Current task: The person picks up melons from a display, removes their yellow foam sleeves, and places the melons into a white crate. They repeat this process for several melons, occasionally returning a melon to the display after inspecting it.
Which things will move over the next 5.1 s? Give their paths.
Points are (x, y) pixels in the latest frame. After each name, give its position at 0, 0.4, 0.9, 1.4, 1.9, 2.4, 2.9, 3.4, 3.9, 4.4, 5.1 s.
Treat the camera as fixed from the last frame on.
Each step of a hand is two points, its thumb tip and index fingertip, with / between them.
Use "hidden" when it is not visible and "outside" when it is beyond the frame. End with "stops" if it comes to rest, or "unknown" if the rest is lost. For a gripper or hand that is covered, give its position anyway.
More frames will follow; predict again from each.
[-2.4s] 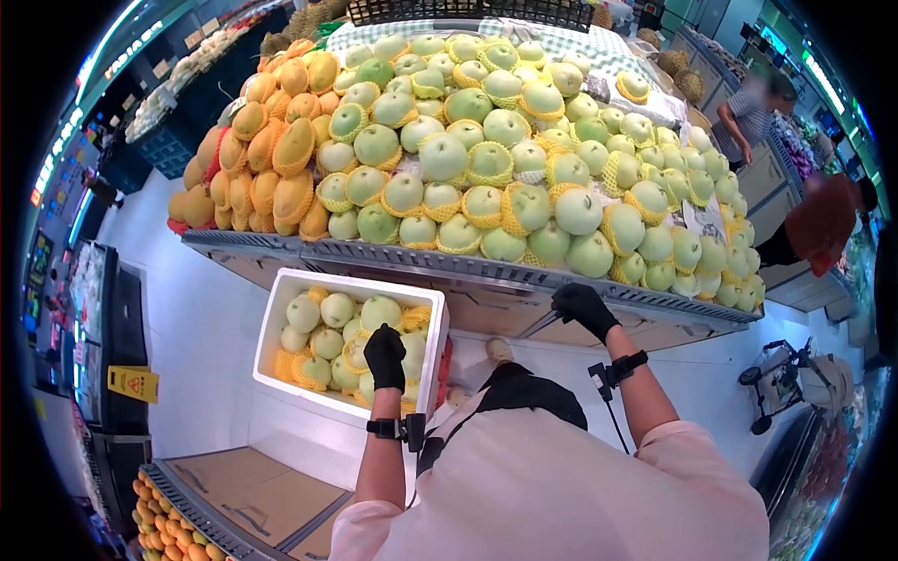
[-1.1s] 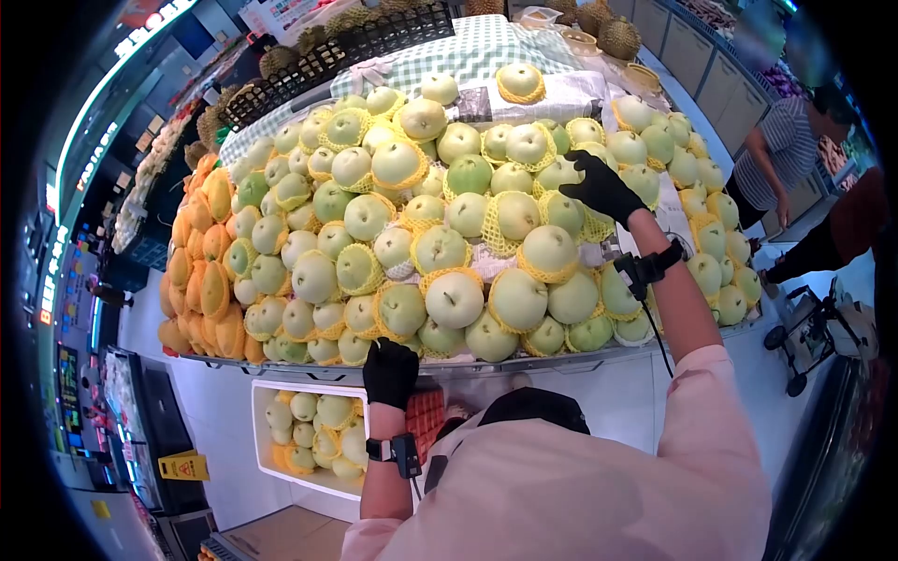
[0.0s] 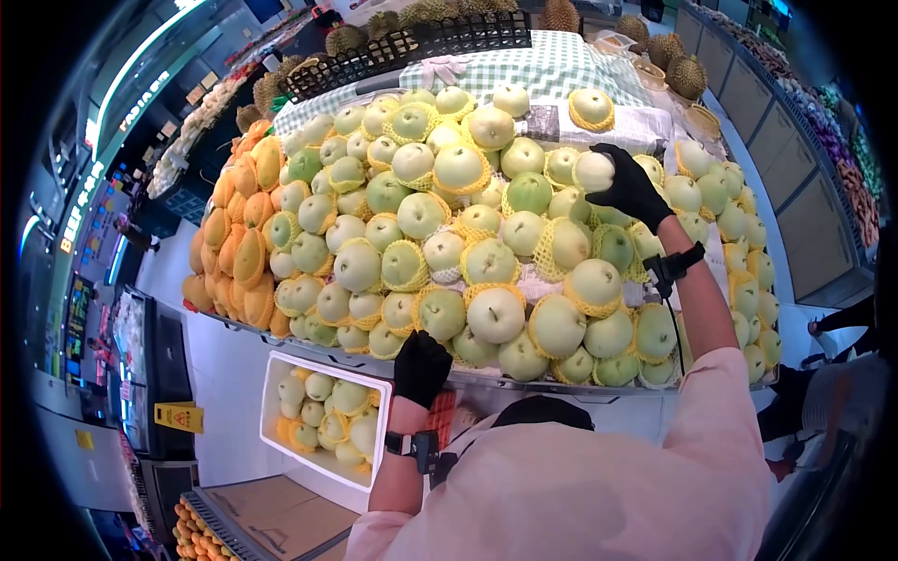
pale green-white melon: (593, 171) (555, 262) (511, 287) (502, 316) (454, 338) (368, 382) (363, 392) (370, 392) (345, 419) (323, 425) (288, 422)
yellow foam net sleeve: (579, 180) (530, 248) (505, 261) (472, 277) (399, 325) (328, 367) (315, 418) (276, 424) stops
left hand: (427, 341)/(426, 348) (505, 305)/(509, 273) (512, 310)/(509, 288) (464, 323)/(465, 305) (383, 355)/(399, 338) (328, 390)/(337, 388) (325, 430)/(327, 432) (294, 431)/(296, 427) (346, 435)/(332, 408) (327, 434)/(312, 417) (291, 423)/(284, 421)
right hand: (591, 197)/(595, 151) (547, 303)/(568, 219) (533, 334)/(551, 275) (511, 324)/(510, 288) (452, 367)/(452, 307) (370, 411)/(362, 358) (365, 415)/(357, 381) (369, 412)/(368, 385) (343, 441)/(338, 402) (343, 444)/(326, 413) (378, 424)/(373, 402)

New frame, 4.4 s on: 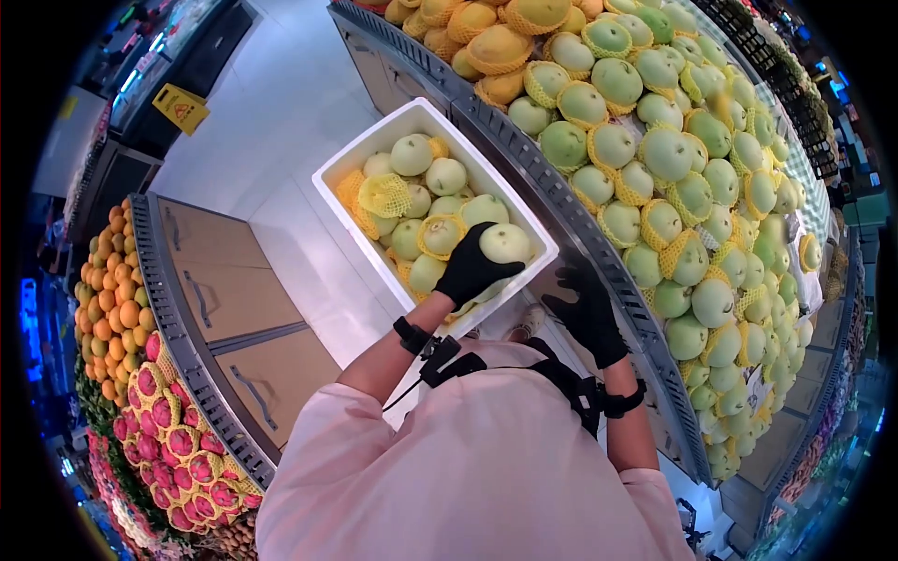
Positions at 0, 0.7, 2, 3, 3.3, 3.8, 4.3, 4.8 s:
pale green-white melon: (504, 247) (384, 188) (362, 187) stops
left hand: (518, 266)/(498, 225) (398, 195)/(378, 183) (499, 243)/(497, 261) (575, 269)/(566, 279) (622, 288)/(608, 301) (695, 336)/(683, 343) (718, 360)/(707, 364) (698, 336)/(686, 346)
right hand: (548, 300)/(567, 252) (593, 305)/(603, 279) (639, 336)/(633, 339) (685, 393)/(676, 399) (703, 401)/(695, 407) (738, 425)/(732, 431) (771, 400)/(780, 401) (776, 359)/(784, 372)

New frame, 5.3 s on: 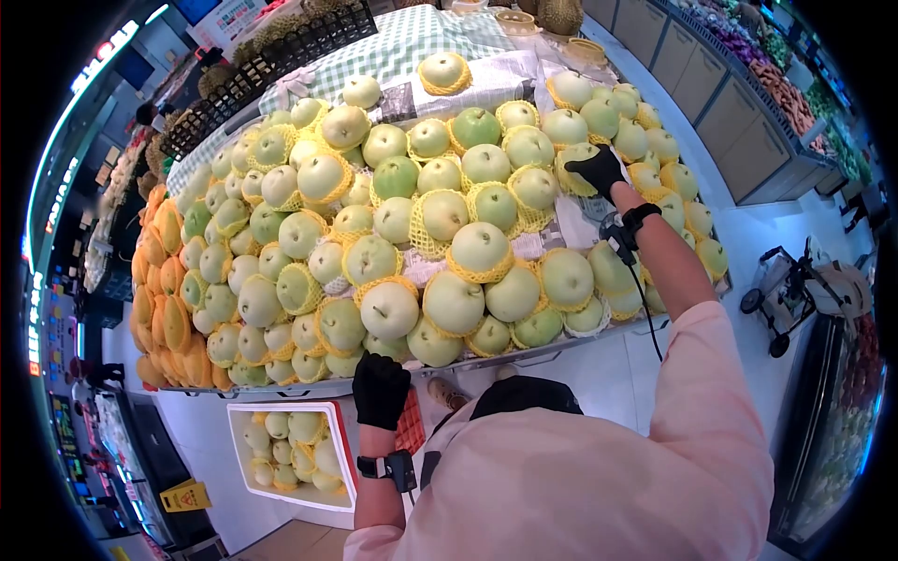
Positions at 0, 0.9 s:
green melon in yellow foam sleeve: (579, 168) (515, 282)
left hand: (393, 365)/(394, 375) (503, 327)/(492, 286)
right hand: (567, 166)/(586, 151) (511, 321)/(550, 252)

